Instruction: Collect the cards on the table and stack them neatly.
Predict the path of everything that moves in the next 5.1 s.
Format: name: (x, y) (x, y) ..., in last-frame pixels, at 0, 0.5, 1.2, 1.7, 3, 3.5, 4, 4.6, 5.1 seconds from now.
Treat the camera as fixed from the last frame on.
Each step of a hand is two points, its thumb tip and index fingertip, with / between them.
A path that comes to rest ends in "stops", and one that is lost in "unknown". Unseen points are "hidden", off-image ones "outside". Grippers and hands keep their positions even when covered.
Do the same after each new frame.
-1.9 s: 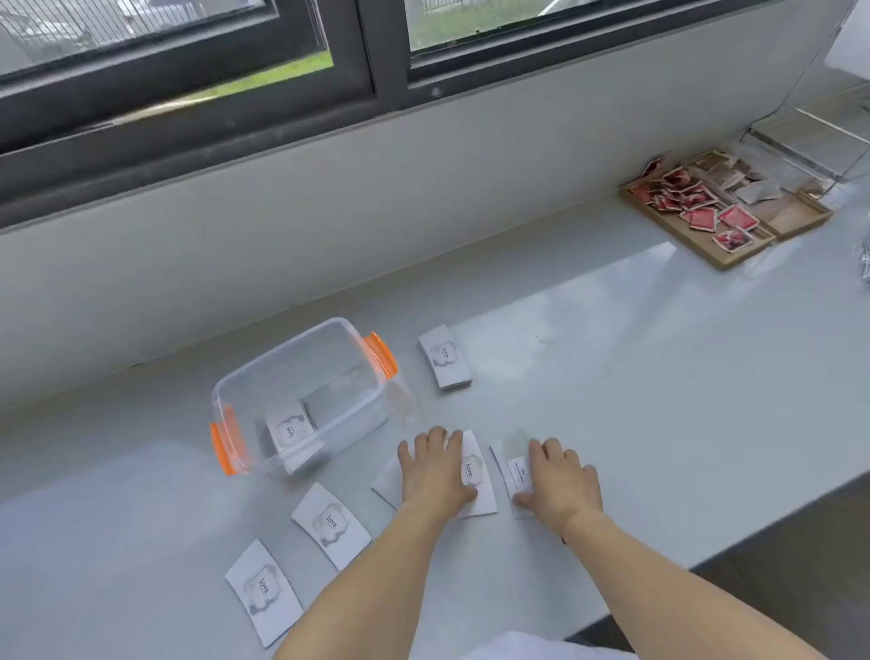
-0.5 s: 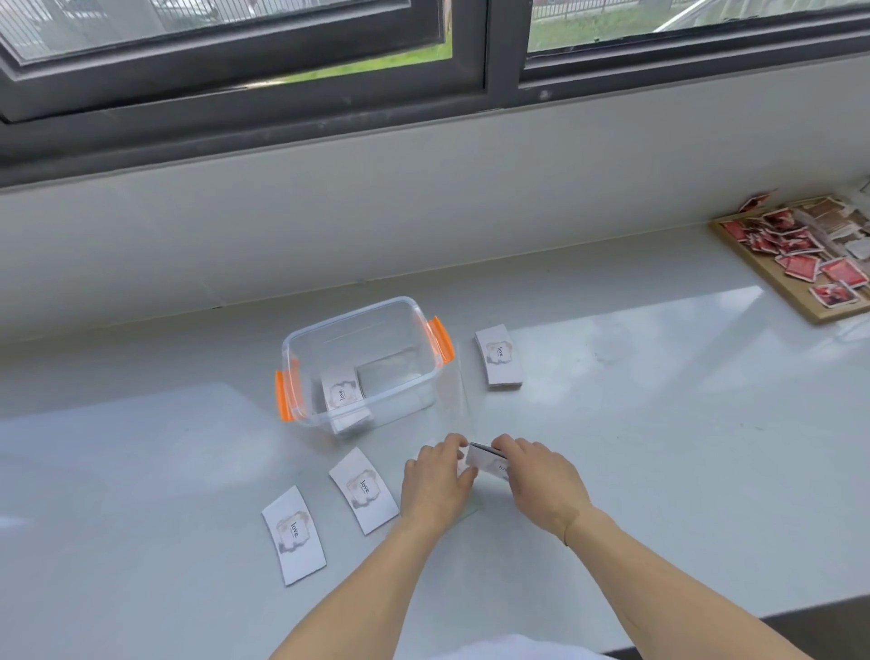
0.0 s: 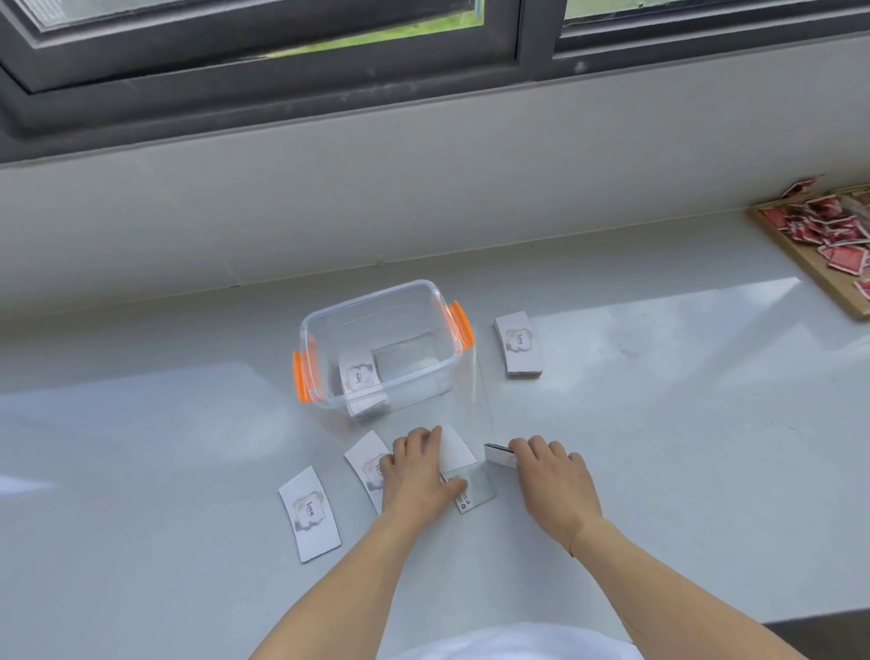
white printed card: (461, 467) (455, 443) (456, 449) hidden hidden hidden hidden hidden hidden
white printed card: (371, 468) (371, 468) (371, 468) (371, 468) (364, 471) (453, 435) hidden hidden hidden
left hand: (462, 480)/(438, 430) (422, 425)/(426, 419) (423, 442)/(432, 440) (472, 449)/(492, 444) (338, 485)/(355, 458) (411, 444)/(444, 425) (492, 470)/(512, 447) (420, 485)/(441, 448) (294, 520)/(331, 488)
right hand: (540, 474)/(519, 455) (515, 478)/(508, 445) (512, 482)/(512, 428) (520, 490)/(514, 440) (517, 486)/(518, 452) (517, 488)/(515, 430) (518, 490)/(521, 430) (522, 485)/(517, 444) (519, 483)/(507, 438)

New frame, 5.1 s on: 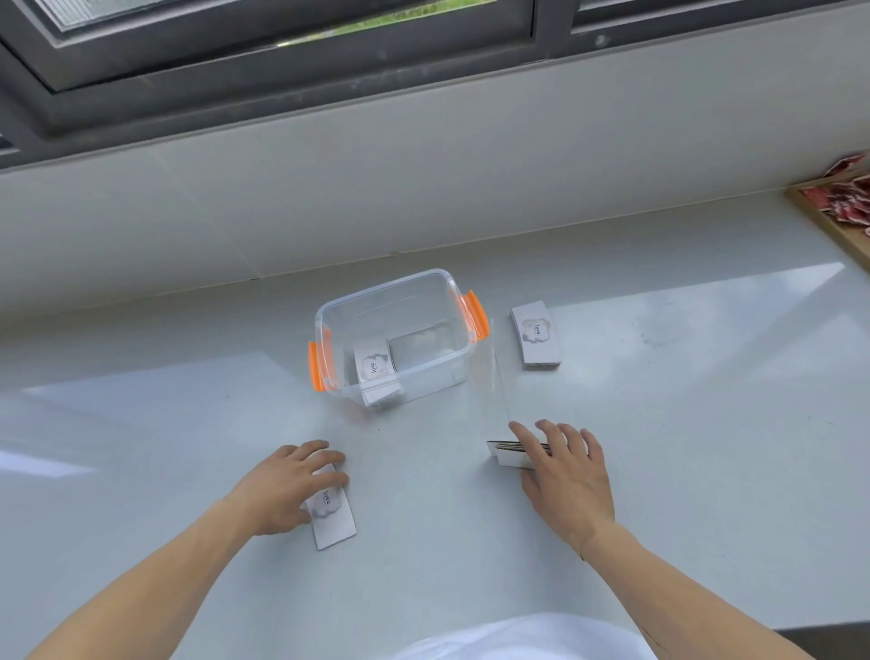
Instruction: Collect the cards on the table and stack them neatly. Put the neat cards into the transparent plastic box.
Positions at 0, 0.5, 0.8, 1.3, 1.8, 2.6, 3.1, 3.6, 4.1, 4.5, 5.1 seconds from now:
gathered stack of white cards: (514, 453) (514, 454) (514, 456) (515, 453) (524, 454) (496, 443) (494, 464) (501, 467) (534, 415) (550, 344) (539, 322)
white printed card: (328, 505) (368, 469) (445, 432) hidden hidden hidden hidden hidden hidden hidden hidden
left hand: (311, 508)/(347, 477) (346, 461)/(360, 450) (407, 433)/(432, 414) (476, 455)/(511, 439) (512, 464)/(531, 447) (475, 447)/(486, 424) (477, 496)/(484, 436) (507, 492)/(503, 444) (527, 416)/(507, 380) (530, 354)/(538, 353) (527, 327)/(522, 341)
right hand: (535, 476)/(523, 431) (534, 479)/(525, 430) (535, 482)/(527, 430) (532, 479)/(530, 426) (534, 472)/(538, 440) (492, 457)/(496, 448) (481, 468)/(481, 452) (497, 473)/(495, 456) (526, 418)/(539, 422) (552, 349)/(557, 342) (543, 327)/(561, 323)

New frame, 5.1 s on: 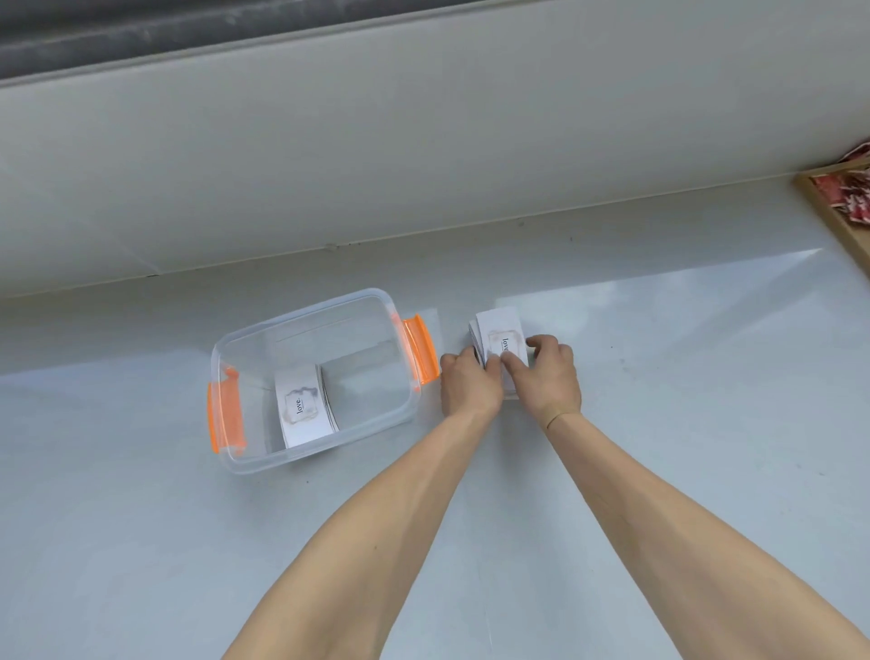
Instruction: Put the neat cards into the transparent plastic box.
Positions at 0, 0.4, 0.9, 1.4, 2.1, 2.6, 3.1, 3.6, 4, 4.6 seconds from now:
gathered stack of white cards: (503, 346) (499, 355) (499, 466) (413, 546) (395, 555) (378, 560) (380, 558) (381, 558) (411, 550) (431, 545)
left hand: (488, 353)/(482, 367) (485, 368)/(486, 372) (488, 480)/(481, 492) (407, 584)/(380, 516) (384, 579)/(386, 519) (273, 637)/(231, 564) (354, 621)/(330, 526) (365, 608)/(330, 521) (407, 604)/(391, 532) (393, 618)/(389, 533)
right hand: (507, 354)/(529, 344) (500, 366)/(508, 384) (492, 473)/(524, 459) (432, 565)/(429, 535) (409, 574)/(407, 535) (417, 567)/(395, 539) (424, 572)/(396, 542) (422, 564)/(399, 536) (434, 571)/(406, 533) (489, 579)/(522, 494)

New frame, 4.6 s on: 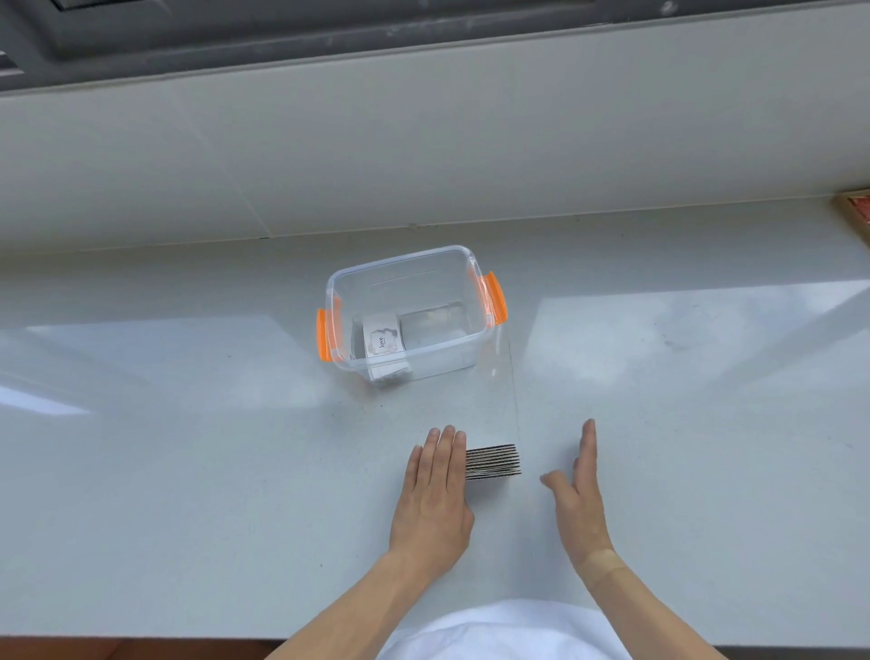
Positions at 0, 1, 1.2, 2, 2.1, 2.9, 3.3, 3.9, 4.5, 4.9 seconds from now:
gathered stack of white cards: (488, 461) (484, 459) (481, 461) (461, 463) (461, 459) (458, 460) (470, 438) (430, 328) (430, 301) (452, 321)
left hand: (451, 517)/(452, 448) (445, 499)/(448, 426) (442, 510)/(449, 438) (427, 480)/(437, 450) (428, 476)/(436, 449) (424, 474)/(430, 447) (438, 454)/(431, 412) (432, 341)/(413, 317) (424, 307)/(411, 295) (450, 323)/(444, 318)
right hand: (540, 484)/(572, 423) (497, 503)/(504, 431) (481, 487)/(481, 430) (472, 474)/(478, 447) (472, 473)/(479, 445) (466, 474)/(464, 444) (477, 444)/(478, 420) (433, 331)/(437, 326) (460, 268)/(460, 240) (464, 268)/(457, 243)

